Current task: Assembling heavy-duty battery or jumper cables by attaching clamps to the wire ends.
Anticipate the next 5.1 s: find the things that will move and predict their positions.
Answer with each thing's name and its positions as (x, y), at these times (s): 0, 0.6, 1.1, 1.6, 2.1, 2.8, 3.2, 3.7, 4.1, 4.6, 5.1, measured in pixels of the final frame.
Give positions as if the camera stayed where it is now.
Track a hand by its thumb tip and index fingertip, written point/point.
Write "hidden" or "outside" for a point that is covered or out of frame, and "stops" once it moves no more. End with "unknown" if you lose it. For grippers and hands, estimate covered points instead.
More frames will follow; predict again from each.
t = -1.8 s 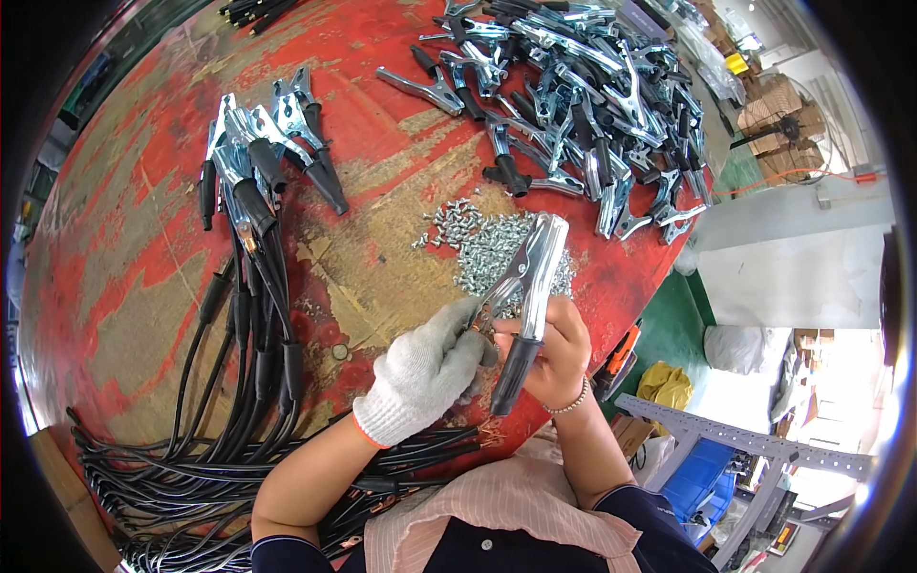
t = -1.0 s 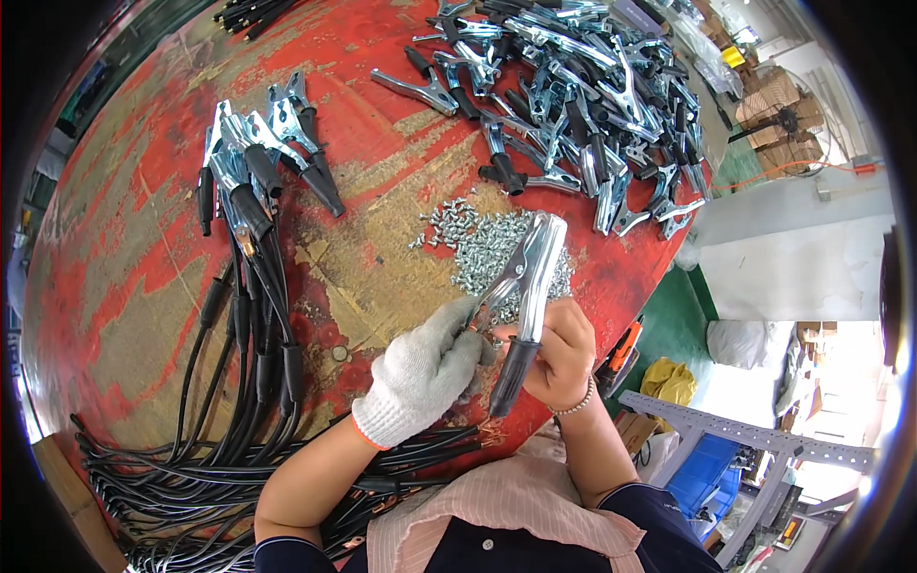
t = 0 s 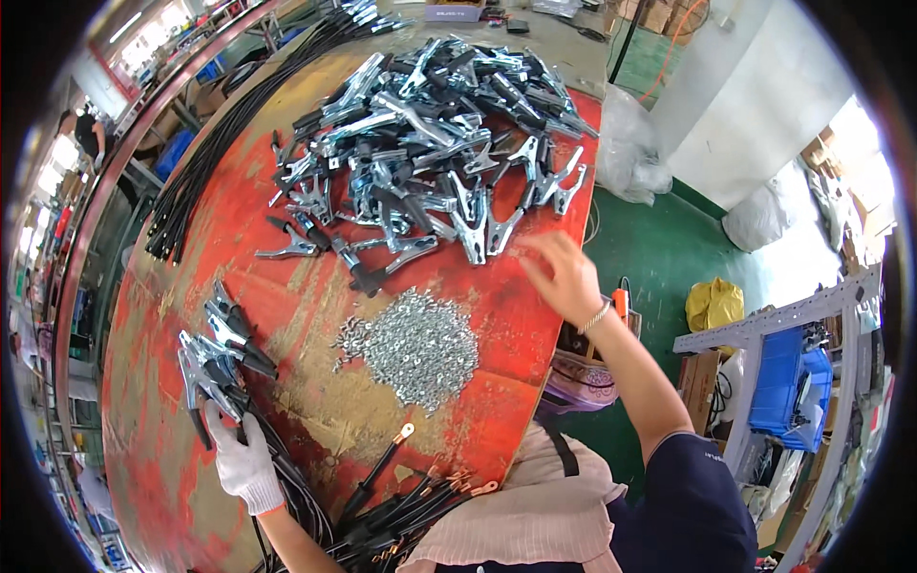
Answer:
metal clamp with black cable attached: (198, 394) (216, 426) stops
metal clamp with black grip: (567, 191) (560, 197) (588, 175) (605, 166) (592, 204) (492, 381) (455, 428) (452, 434) (458, 431) (408, 387) (398, 385)
black cable with copper lug: (364, 487) (364, 487) (364, 487) (370, 464) (350, 459) (375, 453) (389, 461) (391, 460) (389, 462) (385, 456) (379, 453)
left hand: (245, 419)/(209, 402) (275, 472)/(252, 456) (308, 466)/(289, 449) (389, 467)/(376, 454) (368, 457)/(365, 456) (401, 442)/(410, 440) (419, 451)/(423, 452) (417, 452)/(423, 452) (413, 447)/(419, 433) (385, 427)/(401, 416) (379, 424)/(396, 414)
right hand: (526, 263)/(523, 243) (539, 222)/(562, 193) (592, 188)/(601, 180) (600, 179)/(595, 173) (604, 242)/(599, 218) (516, 360)/(495, 343) (473, 427)/(453, 391) (468, 437)/(448, 401) (468, 434)/(444, 402) (472, 391)/(468, 385) (448, 417)/(435, 408)

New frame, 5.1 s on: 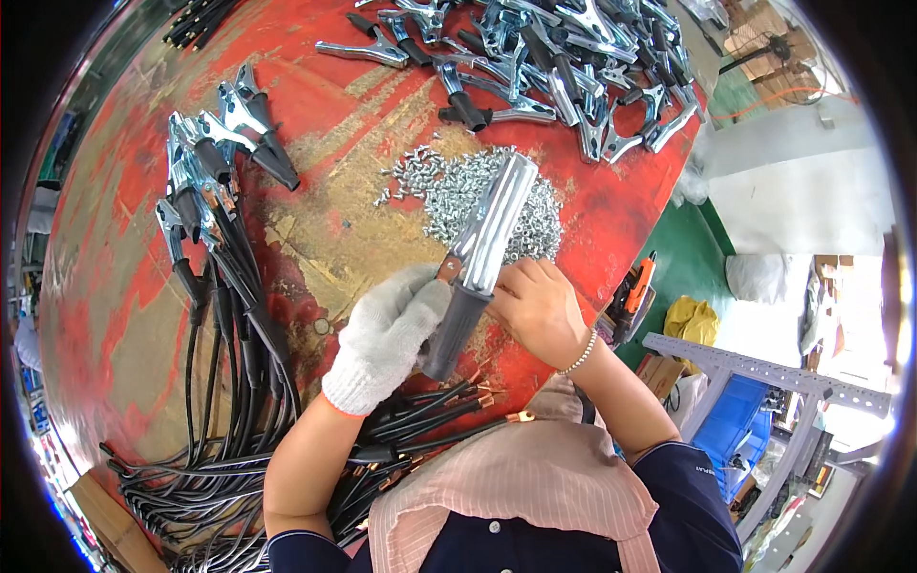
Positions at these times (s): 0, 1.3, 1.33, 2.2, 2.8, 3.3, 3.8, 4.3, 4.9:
metal clamp with black grip: (483, 246) (556, 287) (545, 276) (509, 256) stops
black cable with copper lug: (427, 329) (443, 340) (437, 333) (438, 321) stops
left hand: (433, 289)/(453, 284) (470, 319)/(473, 274) (466, 315)/(468, 271) (457, 308)/(463, 277) stops
right hand: (498, 310)/(489, 294) (540, 291)/(534, 280) (546, 285)/(542, 271) (507, 301)/(513, 284) (476, 287)/(476, 273) stops

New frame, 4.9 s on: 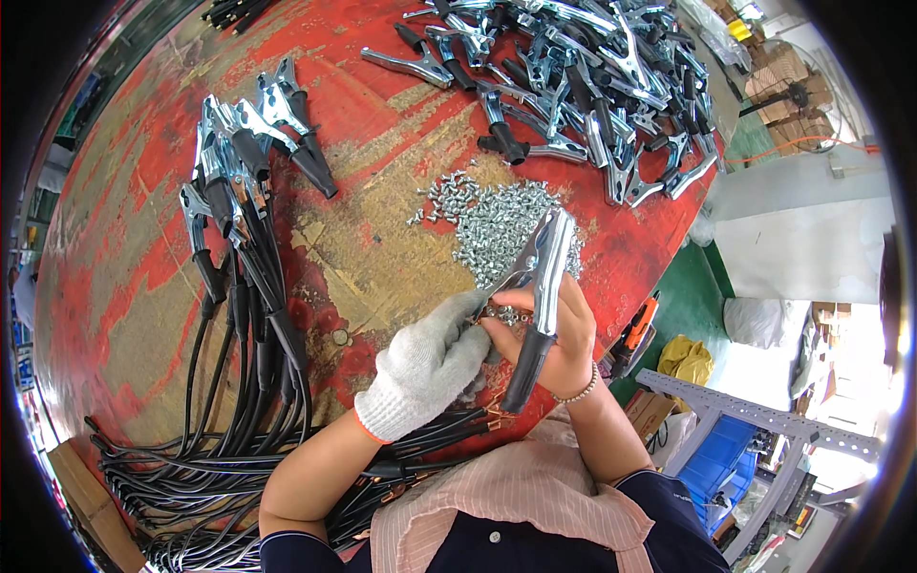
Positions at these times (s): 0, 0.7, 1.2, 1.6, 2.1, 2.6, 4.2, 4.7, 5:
metal clamp with black grip: (539, 286) (536, 283) (536, 285) (542, 289) (463, 230) (354, 182) (323, 149) stops
black cable with copper lug: (458, 341) (456, 340) (454, 339) (452, 344) (398, 318) (302, 343) (301, 293) stops
metal clamp with black grip: (691, 175) (691, 175) (691, 175) (691, 175) (691, 175) (691, 175) (715, 198) (674, 275) (651, 318)
black cable with copper lug: hidden hidden hidden hidden hidden hidden (401, 403) (422, 390) (348, 284)
left hand: (476, 334)/(481, 304) (478, 333)/(481, 301) (474, 334)/(479, 306) (475, 336)/(480, 306) (424, 283)/(423, 255) (337, 248)/(312, 226) (314, 420)/(293, 391) (441, 396)/(419, 384) (369, 304)/(367, 300)
right hand: (493, 320)/(501, 303) (502, 340)/(504, 313) (502, 336)/(505, 319) (507, 342)/(521, 333) (493, 349)/(514, 352) (546, 477)/(498, 489) (702, 188)/(708, 183) (728, 304)/(701, 257) (697, 327)/(665, 284)

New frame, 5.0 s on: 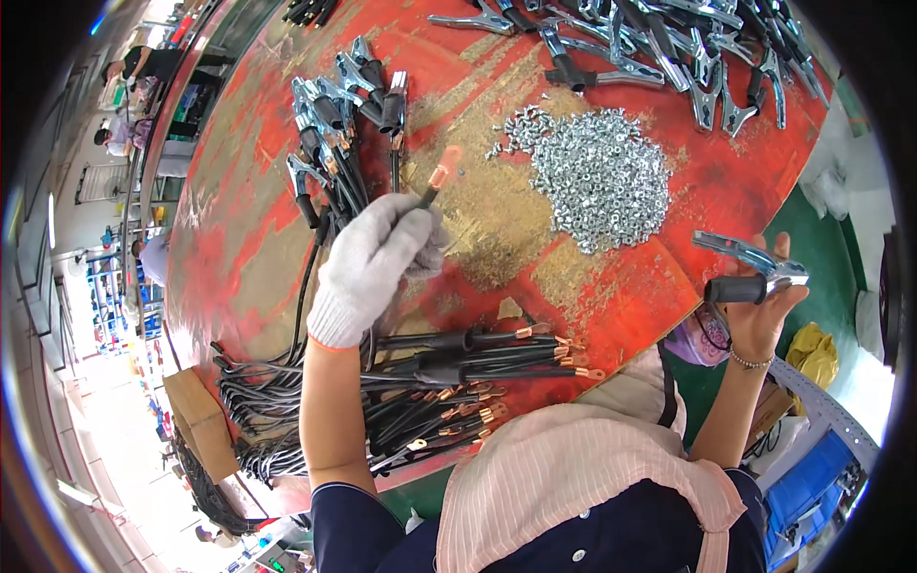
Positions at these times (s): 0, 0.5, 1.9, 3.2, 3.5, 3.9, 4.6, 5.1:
metal clamp with black grip: (755, 271) (645, 258) (634, 295) (556, 202) (615, 254) (629, 268) (500, 166) (547, 193)
black cable with copper lug: (420, 209) (502, 289) (507, 300) (495, 269) (523, 280) (524, 284) (489, 275) (507, 279)
left hand: (430, 223)/(439, 223) (531, 293)/(523, 288) (539, 300)/(526, 303) (525, 240)/(547, 245) (542, 273)/(559, 265) (547, 283)/(561, 280) (505, 215)/(535, 219) (523, 235)/(546, 226)
right hand: (804, 289)/(773, 231) (692, 254)/(657, 222) (664, 315)/(637, 264) (603, 254)/(604, 242) (598, 244)/(594, 227) (592, 264)/(590, 261) (603, 263)/(606, 251) (601, 263)/(604, 251)

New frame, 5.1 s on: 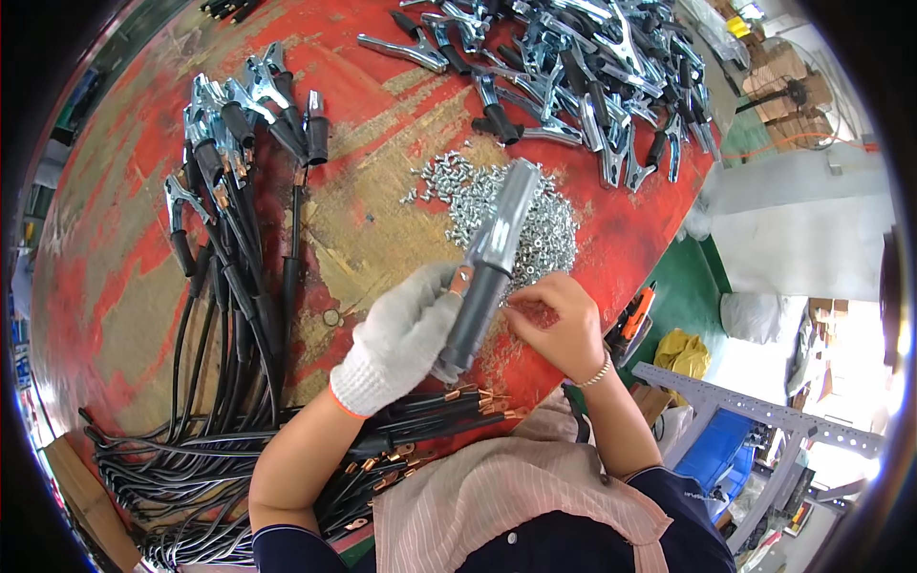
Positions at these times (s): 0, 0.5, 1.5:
metal clamp with black grip: (494, 251) (536, 269) (534, 269)
black cable with copper lug: (437, 337) (453, 317) (452, 316)
left hand: (458, 291)/(471, 280) (463, 315)/(469, 283) (465, 316)/(468, 283)
right hand: (515, 312)/(520, 301) (488, 301)/(498, 282) (487, 300)/(498, 283)

